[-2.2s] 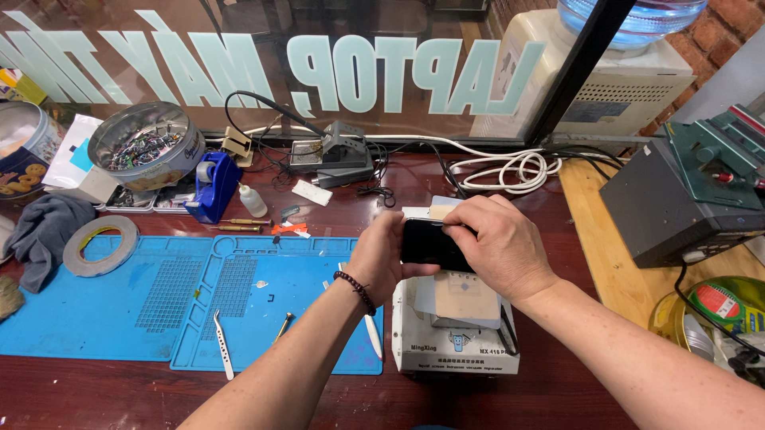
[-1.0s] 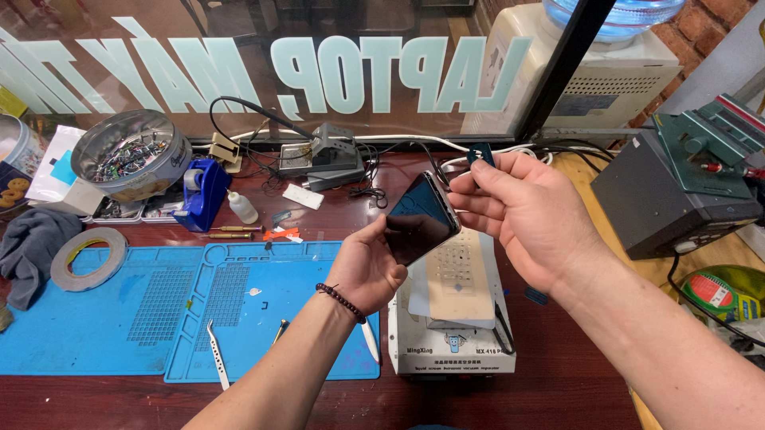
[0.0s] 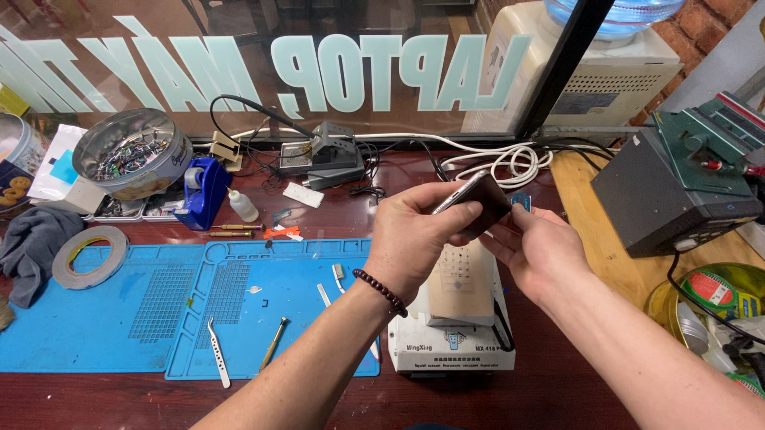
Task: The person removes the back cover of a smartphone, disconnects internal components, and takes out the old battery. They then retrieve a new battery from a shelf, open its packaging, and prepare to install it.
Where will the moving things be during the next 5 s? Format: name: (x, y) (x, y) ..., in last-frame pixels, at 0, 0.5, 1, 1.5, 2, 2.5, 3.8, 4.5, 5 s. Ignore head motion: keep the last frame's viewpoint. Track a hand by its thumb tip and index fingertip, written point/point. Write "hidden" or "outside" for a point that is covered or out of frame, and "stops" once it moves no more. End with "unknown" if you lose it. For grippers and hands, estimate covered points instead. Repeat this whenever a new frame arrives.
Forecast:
smartphone body: (476, 203) (483, 203) (475, 214) (451, 244) (443, 243) (444, 242) (437, 242) (456, 242) (432, 243)
black smartphone screen panel: (478, 204) (483, 206) (475, 215) (451, 245) (443, 244) (444, 243) (437, 243) (456, 243) (432, 244)
dark blue razor blade: (521, 202) (523, 202) (528, 198) (493, 209) (452, 223) hidden (438, 224) (428, 213) (425, 226)
left hand: (477, 205)/(477, 186) (501, 214)/(504, 190) (455, 216)/(460, 199) (420, 234)/(426, 235) (412, 220)/(429, 229) (415, 219)/(428, 226) (406, 219)/(424, 228) (406, 219)/(425, 225) (402, 224)/(425, 230)
right hand: (522, 207)/(508, 211) (518, 205)/(507, 208) (527, 204)/(517, 209) (484, 224)/(482, 217) (467, 228)/(464, 220) (463, 229)/(461, 220) (454, 227)/(452, 220) (436, 221)/(447, 219) (440, 229)/(439, 225)

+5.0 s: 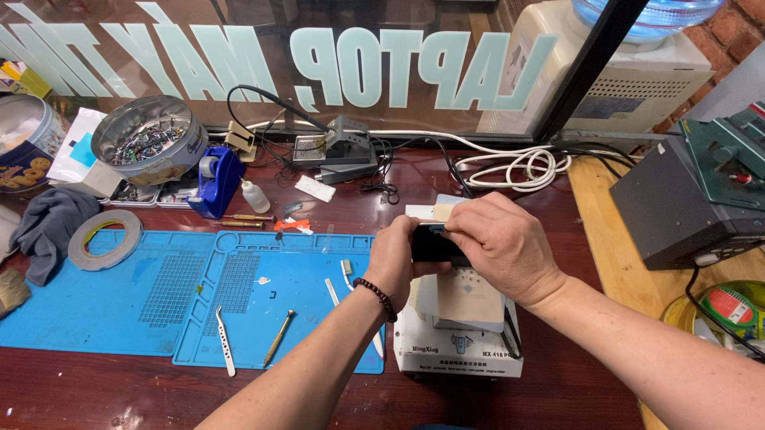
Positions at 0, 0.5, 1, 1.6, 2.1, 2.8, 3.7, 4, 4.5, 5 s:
smartphone body: (442, 244) (443, 243) (470, 249) (438, 212) (440, 197) (472, 252) (453, 220) (451, 220) (454, 219) (429, 207)
black smartphone screen panel: (442, 245) (443, 244) (470, 250) (438, 212) (440, 197) (476, 253) (462, 219) (461, 219) (460, 219) (433, 206)
dark blue razor blade: (438, 227) (432, 222) (436, 219) (539, 184) (468, 258) stops
left hand: (413, 223)/(436, 230) (414, 222)/(433, 231) (417, 223)/(436, 232) (378, 196)/(406, 207) (376, 189)/(404, 196) (485, 240)/(475, 208) (466, 208)/(459, 209) (463, 205)/(458, 204) (466, 205)/(453, 203) (416, 176)/(423, 200)
right hand: (451, 231)/(451, 226) (443, 225)/(450, 221) (437, 230)/(449, 222) (534, 189)/(535, 184) (490, 195)/(488, 195) (465, 217)/(452, 176) (478, 225)/(476, 231) (468, 236)/(475, 241) (481, 278)/(480, 281) (489, 242)/(488, 239)

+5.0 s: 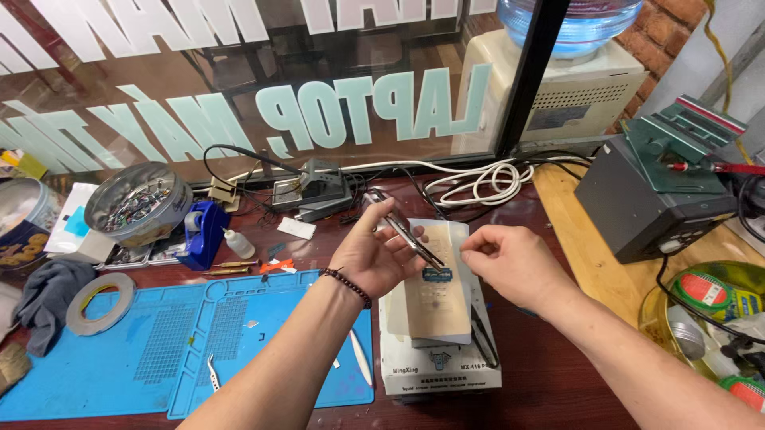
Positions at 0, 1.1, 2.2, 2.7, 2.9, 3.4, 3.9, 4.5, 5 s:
smartphone body: (404, 231) (412, 251) (410, 245) (411, 236) (411, 233) (407, 234) (412, 245) (426, 272) (427, 287)
black smartphone screen panel: (408, 229) (417, 248) (422, 241) (439, 224) (444, 222) (456, 222) (453, 227) (450, 239) (443, 248)
dark blue razor blade: (438, 275) (496, 220) hidden hidden hidden hidden hidden hidden hidden
left hand: (387, 204)/(398, 225) (411, 227)/(412, 235) (413, 223)/(416, 224) (385, 210)/(420, 218) (380, 206)/(419, 211) (377, 207)/(407, 213) (380, 222)/(411, 222) (406, 274)/(417, 270) (371, 272)/(368, 283)
right hand: (465, 256)/(464, 253) (506, 224)/(505, 215) (418, 261)/(417, 237) (439, 236)/(428, 227) (442, 238)/(432, 219) (472, 223)/(443, 225) (468, 224)/(441, 223) (465, 220)/(450, 222) (461, 246)/(441, 227)

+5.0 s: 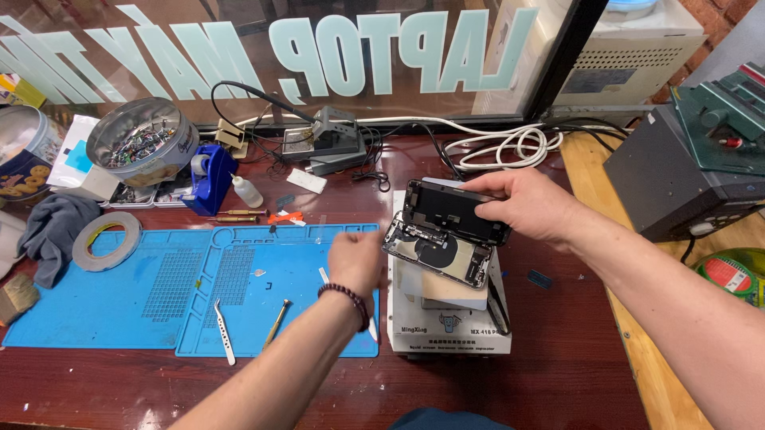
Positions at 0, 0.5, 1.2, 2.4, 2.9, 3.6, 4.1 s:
left hand: (380, 232)/(376, 243) (422, 201)/(431, 195) (414, 202)/(421, 197) (419, 210)/(426, 205) (417, 199)/(426, 210) stops
right hand: (476, 212)/(457, 191) (472, 217)/(457, 196) (499, 258)/(499, 246) (429, 263)/(428, 258) (428, 256)/(429, 244) (431, 247)/(431, 244) (438, 262)/(433, 257)

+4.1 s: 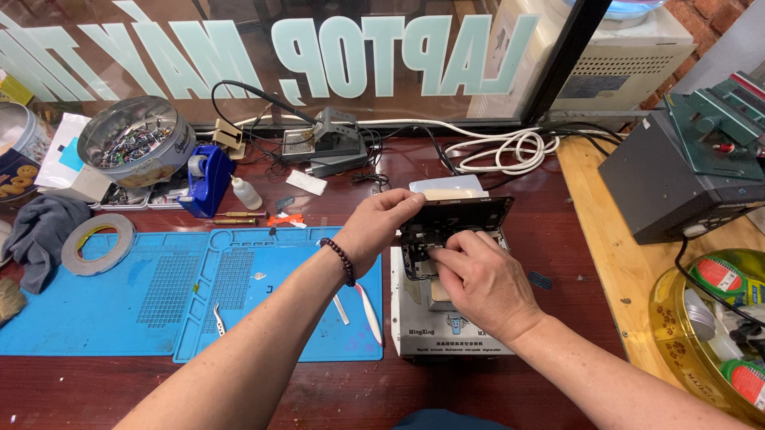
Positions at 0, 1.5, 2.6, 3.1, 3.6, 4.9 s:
black smartphone screen panel: (457, 215) (454, 214) (451, 213) (455, 209) (451, 203) (443, 197)
left hand: (419, 198)/(427, 209) (420, 199)/(429, 206) (417, 204)/(427, 206) (421, 201)/(430, 206) (419, 194)/(426, 197) (406, 194)/(414, 194)
right hand: (441, 264)/(436, 259) (460, 255)/(460, 250) (487, 225)/(487, 214) (466, 251)/(458, 239) (470, 248)/(465, 230) (458, 242)/(458, 231)

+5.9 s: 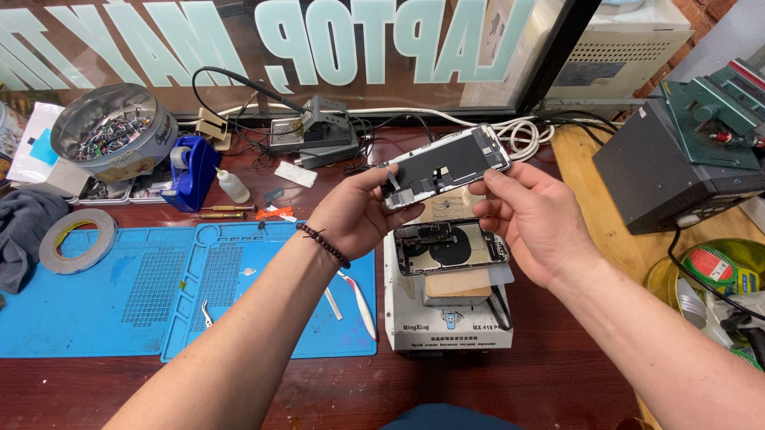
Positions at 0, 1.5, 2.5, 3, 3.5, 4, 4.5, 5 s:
black smartphone screen panel: (443, 166) (470, 169) (454, 171) (455, 170) (451, 167) (442, 159) (442, 161) (442, 175)
left hand: (392, 162)/(403, 174) (424, 172)/(436, 172) (418, 169)/(428, 168) (422, 173)/(431, 171) (419, 171)/(427, 169) (406, 160)/(415, 161) (399, 162)/(408, 162) (406, 176)/(413, 169)
right hand: (495, 173)/(485, 178) (456, 191)/(453, 196) (453, 201)/(445, 170) (448, 192)/(448, 172) (450, 194)/(444, 187) (451, 198)/(450, 196) (455, 200)/(457, 193) (461, 208)/(459, 206)

